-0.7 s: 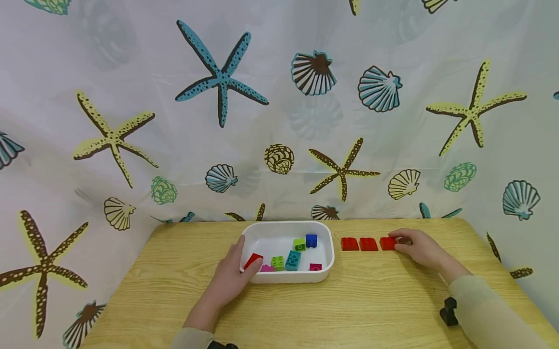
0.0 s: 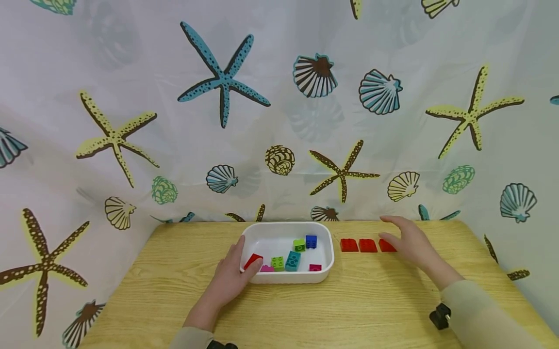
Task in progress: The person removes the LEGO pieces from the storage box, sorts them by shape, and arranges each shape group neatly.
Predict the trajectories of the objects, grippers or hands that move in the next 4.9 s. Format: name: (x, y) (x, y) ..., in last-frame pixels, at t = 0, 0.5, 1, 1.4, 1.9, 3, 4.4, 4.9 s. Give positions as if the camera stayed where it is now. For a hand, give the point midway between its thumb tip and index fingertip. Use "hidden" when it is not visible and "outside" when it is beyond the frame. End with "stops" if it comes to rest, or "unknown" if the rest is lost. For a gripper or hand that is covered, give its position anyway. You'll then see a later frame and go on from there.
right hand: (354, 221) (328, 219) (303, 222) (284, 227) (261, 234) (245, 245) (245, 250) (244, 251)

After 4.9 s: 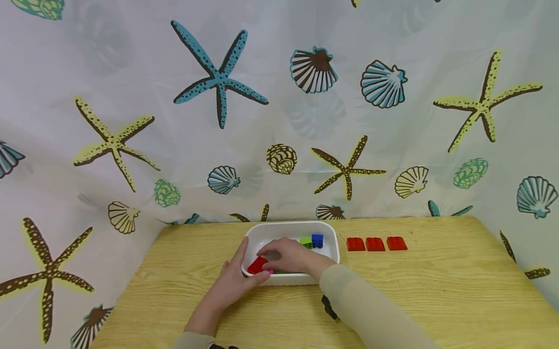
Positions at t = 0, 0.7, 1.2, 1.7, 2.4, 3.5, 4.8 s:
red sloped LEGO brick: (258, 266) (260, 261) (259, 261) (263, 255) (275, 235) (319, 227) (390, 233)
right hand: (248, 253) (252, 252) (252, 252) (254, 247) (264, 229) (306, 223) (367, 229)

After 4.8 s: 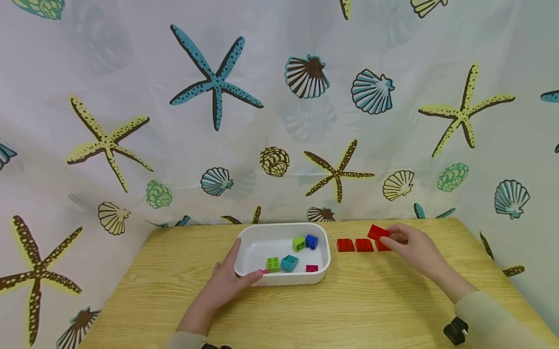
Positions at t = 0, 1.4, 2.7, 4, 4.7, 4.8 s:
red sloped LEGO brick: (378, 234) (417, 249) (412, 252) (408, 240) stops
right hand: (357, 229) (393, 243) (386, 242) (380, 234) stops

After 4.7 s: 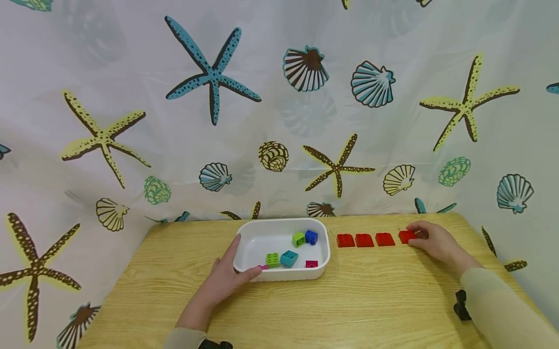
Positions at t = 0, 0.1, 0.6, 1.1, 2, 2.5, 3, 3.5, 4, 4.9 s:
right hand: (379, 229) (379, 228) (367, 218) (323, 220) (276, 237) (272, 241) (271, 247) (271, 249) (272, 251) (271, 242)

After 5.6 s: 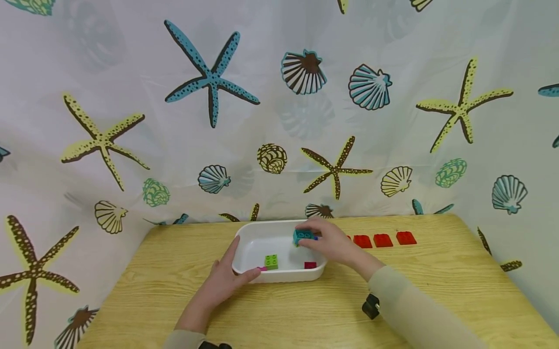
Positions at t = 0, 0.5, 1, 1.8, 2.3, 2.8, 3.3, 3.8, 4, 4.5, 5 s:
teal LEGO brick: (303, 236) (315, 230) (328, 229) (368, 221) (396, 218) (413, 220) (425, 227) (431, 236) stops
right hand: (281, 230) (292, 221) (306, 216) (338, 214) (362, 213) (381, 214) (391, 221) (398, 230) stops

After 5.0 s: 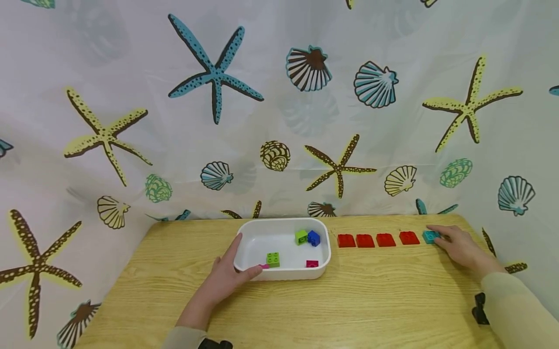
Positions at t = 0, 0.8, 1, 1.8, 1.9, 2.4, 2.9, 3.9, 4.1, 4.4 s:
right hand: (402, 227) (366, 210) (347, 211) (279, 227) (273, 229) (254, 248) (249, 253) (251, 258) (252, 255) (253, 251)

